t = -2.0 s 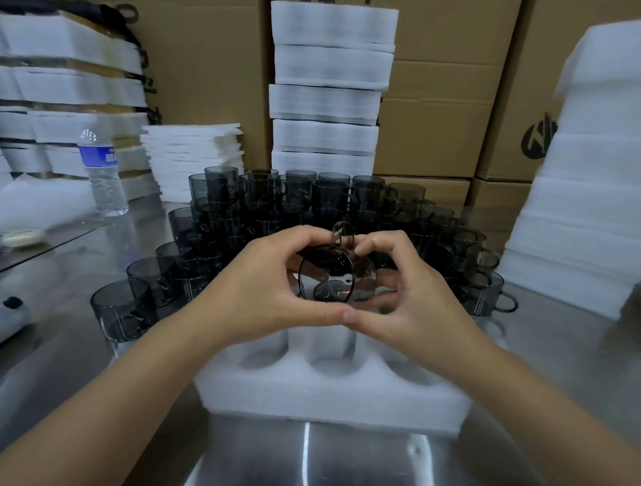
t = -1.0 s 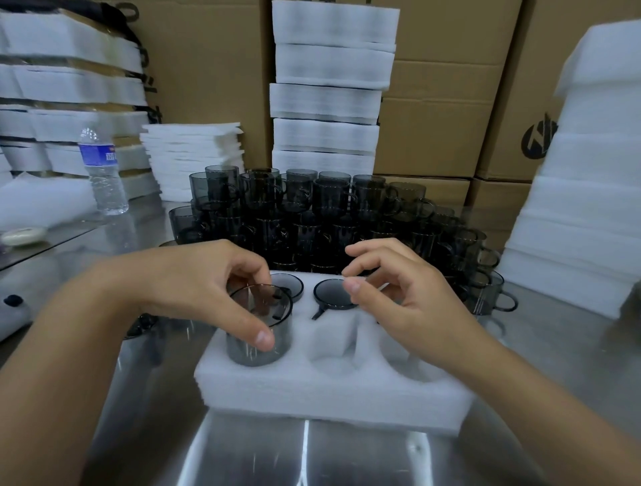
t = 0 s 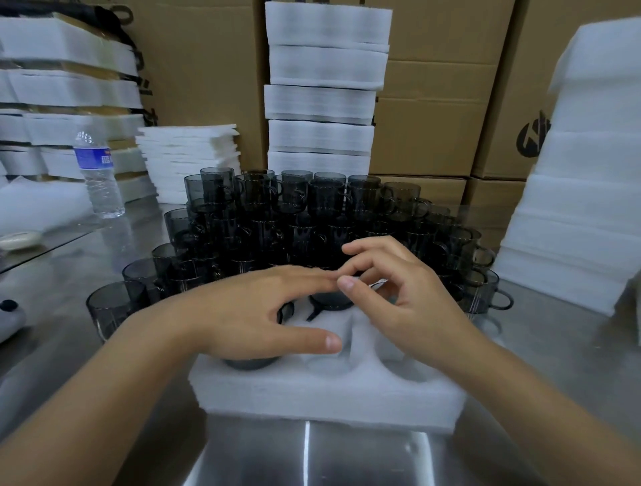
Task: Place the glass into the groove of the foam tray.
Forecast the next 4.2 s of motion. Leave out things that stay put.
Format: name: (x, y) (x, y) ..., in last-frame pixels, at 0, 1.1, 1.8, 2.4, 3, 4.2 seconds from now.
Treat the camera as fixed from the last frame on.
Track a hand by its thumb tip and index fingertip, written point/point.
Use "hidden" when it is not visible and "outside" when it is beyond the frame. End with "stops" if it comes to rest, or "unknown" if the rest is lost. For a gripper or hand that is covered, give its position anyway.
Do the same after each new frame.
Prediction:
smoky glass mug: (194, 276) (194, 276) (188, 293) (197, 267) (305, 244) (338, 281)
left hand: (341, 351)/(370, 295) (339, 333)/(352, 302) (216, 269)/(204, 274) (224, 243)/(219, 249) (313, 255)/(311, 250) (343, 358)/(353, 235)
right hand: (338, 280)/(334, 283) (334, 298)/(331, 309) (334, 297)/(339, 316) (334, 297)/(337, 316) (353, 262)/(347, 260) (362, 257)/(341, 253)

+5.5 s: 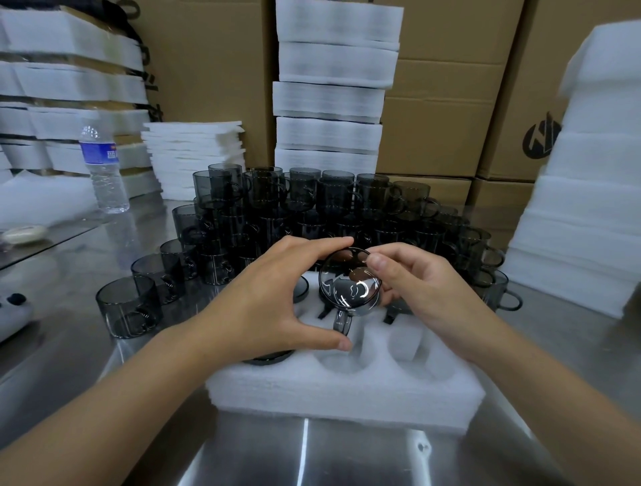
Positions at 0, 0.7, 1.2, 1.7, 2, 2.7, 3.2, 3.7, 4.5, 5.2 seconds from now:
smoky glass mug: (351, 281) (354, 270) (331, 317) (349, 320) (346, 328) (342, 335) (344, 344) stops
smoky glass mug: (129, 307) (129, 307) (129, 307) (129, 307) (129, 307) (129, 307) (129, 307) (129, 307) (129, 307) (145, 323)
left hand: (354, 354)/(367, 238) (310, 267)/(335, 242) (316, 278)/(338, 234) (323, 257)/(353, 239) (327, 270)/(352, 249) (339, 295)/(353, 291) (336, 314)/(349, 291) (334, 350)/(346, 292) (216, 261)/(175, 221) (164, 319)/(118, 309)
right hand: (375, 259)/(353, 258) (370, 288)/(352, 242) (342, 343)/(316, 263) (359, 357)/(334, 280) (355, 366)/(331, 289) (354, 377)/(342, 308) (349, 330)/(331, 301) (355, 379)/(317, 319) stops

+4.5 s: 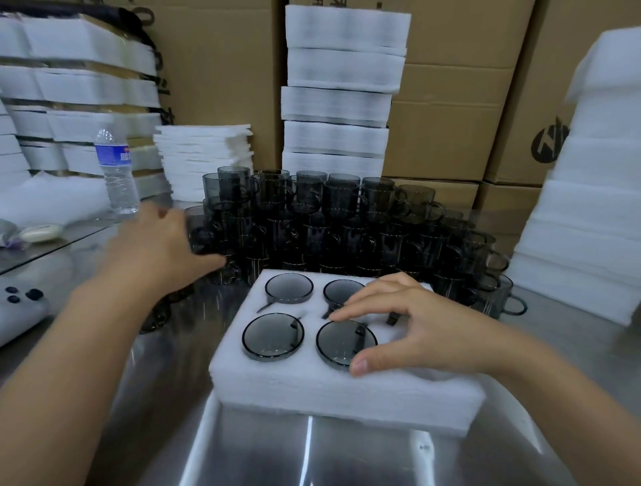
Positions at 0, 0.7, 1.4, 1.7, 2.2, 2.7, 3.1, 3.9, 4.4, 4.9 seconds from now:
smoky glass mug: (150, 317) (150, 317) (281, 240) (339, 268) (349, 269) (350, 279) (354, 281) (355, 281) (353, 280) (366, 289)
left hand: (224, 261)/(185, 222) (173, 316)/(129, 306) (305, 250)/(298, 209) (357, 302)/(360, 225) (359, 325)/(355, 212) (359, 349)/(365, 242) (365, 348)/(373, 250) (368, 346)/(374, 261) (366, 344)/(371, 264) (354, 325)/(369, 252)
right hand: (358, 382)/(320, 321) (357, 380)/(320, 320) (355, 346)/(329, 313) (371, 271)/(352, 250) (362, 267)/(351, 259) (364, 269)/(348, 255) (368, 268)/(347, 264) (369, 260)/(345, 274) (368, 260)/(348, 277) (379, 244)/(346, 272)

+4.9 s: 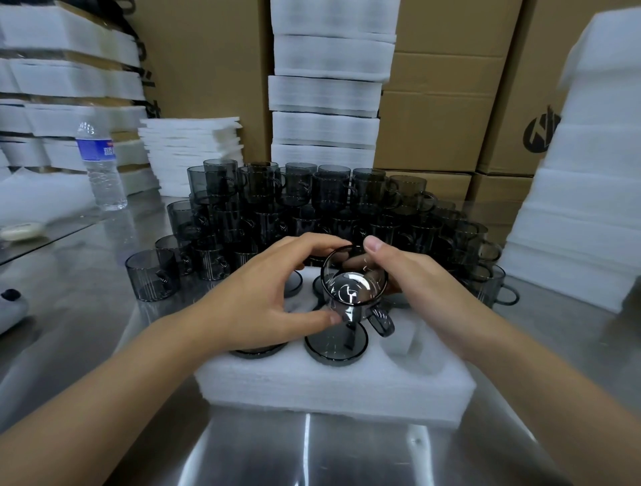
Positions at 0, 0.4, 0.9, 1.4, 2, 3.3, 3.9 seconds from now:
smoky glass mug: (355, 282) (334, 266) (338, 278) (398, 304) (419, 335) (412, 354) (407, 362)
left hand: (343, 319)/(358, 243) (348, 309)/(329, 230) (352, 329)/(339, 236) (331, 270)/(335, 236) (323, 266)/(328, 246) (322, 270)/(329, 245) (326, 284)/(327, 285)
right hand: (368, 234)/(335, 264) (374, 229)/(345, 248) (365, 258)/(363, 252) (393, 265)/(372, 252) (397, 306)/(380, 299) (343, 301)/(315, 272) (336, 320)/(316, 280)

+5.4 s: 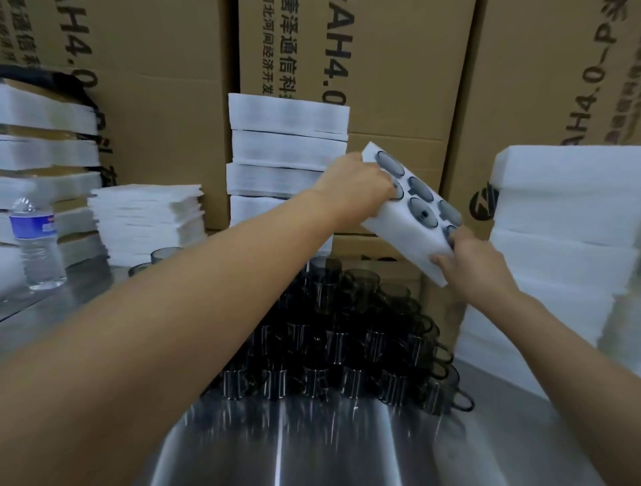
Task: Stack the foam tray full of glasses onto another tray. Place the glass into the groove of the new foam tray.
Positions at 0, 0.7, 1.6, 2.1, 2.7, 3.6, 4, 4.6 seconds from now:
smoky glass mug: (394, 189) (371, 271) hidden hidden hidden hidden hidden hidden
smoky glass mug: (423, 211) (402, 275) (398, 293) (398, 293) (398, 293) (398, 293) (398, 293) hidden
smoky glass mug: (453, 235) hidden (431, 300) stops
smoky glass mug: (73, 399) (73, 399) (73, 399) (73, 399) (73, 399) (85, 408) (90, 406) (246, 336)
white foam tray with six grooves: (413, 212) (398, 282) (416, 303) stops
white foam tray with six grooves: (571, 169) (571, 169) (580, 173) (348, 254) outside outside stops
left hand: (368, 187)/(378, 199) (284, 243)/(303, 242) (298, 297)/(318, 294) (198, 287)/(210, 255) (214, 427)/(209, 427) (110, 395)/(64, 361) (105, 414)/(57, 372) (277, 355)/(231, 317)
right hand: (433, 254)/(450, 246) (434, 285)/(435, 277) (532, 187)/(533, 143) (423, 341)/(459, 262) outside (325, 434)/(319, 432) (283, 425)/(298, 421) (301, 344)/(309, 371)

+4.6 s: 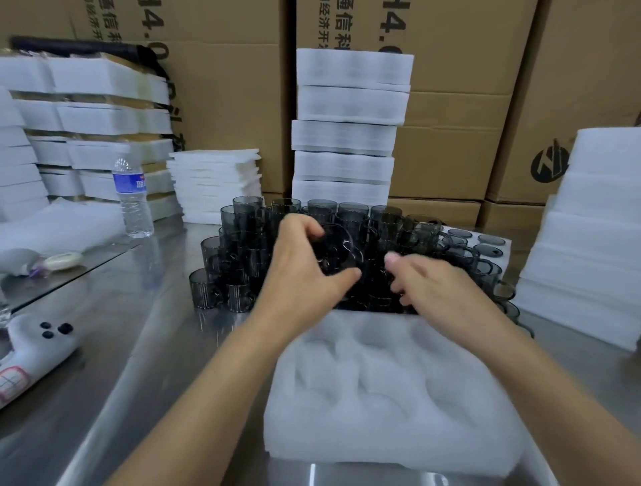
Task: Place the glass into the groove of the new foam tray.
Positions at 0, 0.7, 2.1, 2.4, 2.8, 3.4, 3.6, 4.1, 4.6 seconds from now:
smoky glass mug: (333, 251) (374, 282) (373, 283) (373, 283) (373, 283) (372, 287) (367, 289) (328, 307) (316, 316)
left hand: (358, 267)/(322, 232) (376, 311)/(371, 270) (376, 312)/(371, 270) (374, 310)/(371, 272) (376, 309)/(371, 271) (369, 294)/(370, 267) (360, 278)/(369, 274) (317, 271)/(340, 283) (317, 276)/(302, 294)
right hand: (383, 254)/(383, 285) (380, 278)/(370, 282) (387, 270)/(373, 276) (388, 269)/(374, 276) (386, 267)/(374, 276) (385, 269)/(376, 276) (386, 273)/(370, 281) (367, 305)/(360, 309) (367, 305)/(359, 312)

